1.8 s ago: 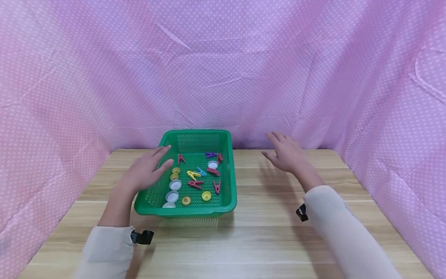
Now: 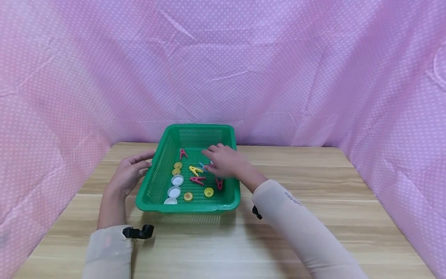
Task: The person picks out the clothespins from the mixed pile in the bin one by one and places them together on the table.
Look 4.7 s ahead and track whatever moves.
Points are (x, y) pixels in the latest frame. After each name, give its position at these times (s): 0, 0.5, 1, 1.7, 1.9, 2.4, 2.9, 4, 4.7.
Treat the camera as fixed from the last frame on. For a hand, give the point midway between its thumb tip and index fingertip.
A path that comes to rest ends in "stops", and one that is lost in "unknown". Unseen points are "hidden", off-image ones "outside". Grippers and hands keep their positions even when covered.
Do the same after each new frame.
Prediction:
red clothespin: (197, 180) (197, 180) (197, 180) (196, 183) (195, 183) (195, 178) (204, 166) (244, 150) (273, 152)
right hand: (200, 161) (191, 175) (192, 186) (194, 188) (193, 188) (192, 181) (201, 170) (243, 154) (270, 156)

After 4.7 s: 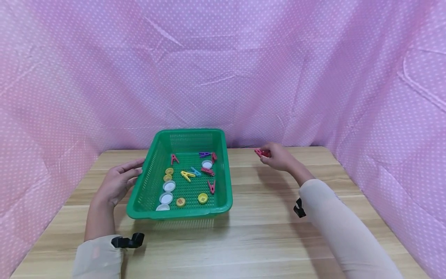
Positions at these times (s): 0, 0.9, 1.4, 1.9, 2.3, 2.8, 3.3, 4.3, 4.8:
red clothespin: (262, 153) (289, 160) (298, 161) (300, 162) (299, 161) hidden hidden (298, 164) (298, 164)
right hand: (260, 157) (287, 163) (296, 164) (298, 165) (298, 163) (290, 152) (271, 146) (235, 146) (215, 150)

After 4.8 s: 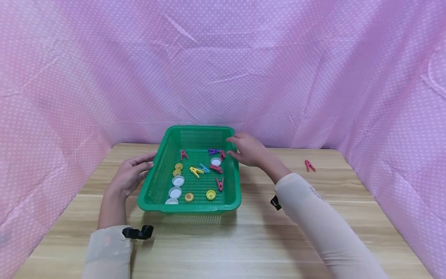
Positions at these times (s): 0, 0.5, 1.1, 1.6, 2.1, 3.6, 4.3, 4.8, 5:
red clothespin: (216, 169) (216, 169) (216, 169) (212, 167) hidden (206, 175) (202, 176) (198, 170) (196, 168)
right hand: (225, 148) (213, 159) (208, 170) (205, 171) (203, 173) (206, 180) (203, 180) (195, 174) (195, 172)

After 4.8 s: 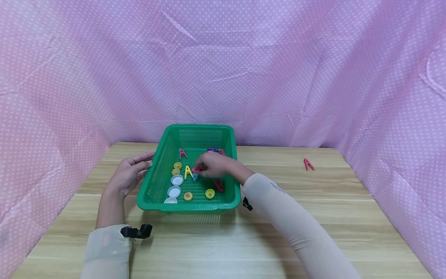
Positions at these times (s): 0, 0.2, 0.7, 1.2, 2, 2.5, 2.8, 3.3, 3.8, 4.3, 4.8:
red clothespin: (197, 170) (196, 167) (202, 158) (217, 151) (244, 146) (259, 144) (267, 144) (285, 144) (296, 149) (298, 157) (296, 161)
right hand: (194, 174) (194, 171) (200, 161) (214, 153) (242, 149) (257, 147) (265, 145) (283, 145) (294, 151) (296, 160) (296, 163)

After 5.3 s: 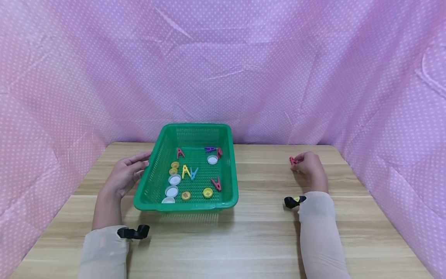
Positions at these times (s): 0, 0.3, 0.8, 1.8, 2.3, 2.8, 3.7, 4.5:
right hand: (293, 166) (293, 166) (295, 163) (281, 147) (264, 146) (250, 148) (219, 160) (210, 176)

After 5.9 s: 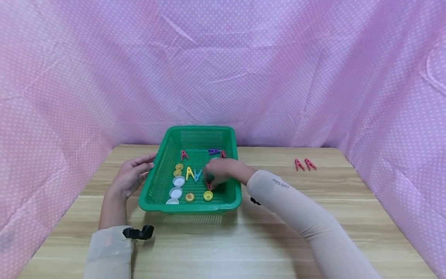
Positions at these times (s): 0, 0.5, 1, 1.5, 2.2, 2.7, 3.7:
red clothespin: (210, 185) (207, 185) (207, 185) (204, 185) (204, 185) (204, 183) (205, 164)
right hand: (207, 187) (203, 184) (203, 186) (202, 187) (204, 185) (204, 183) (203, 167)

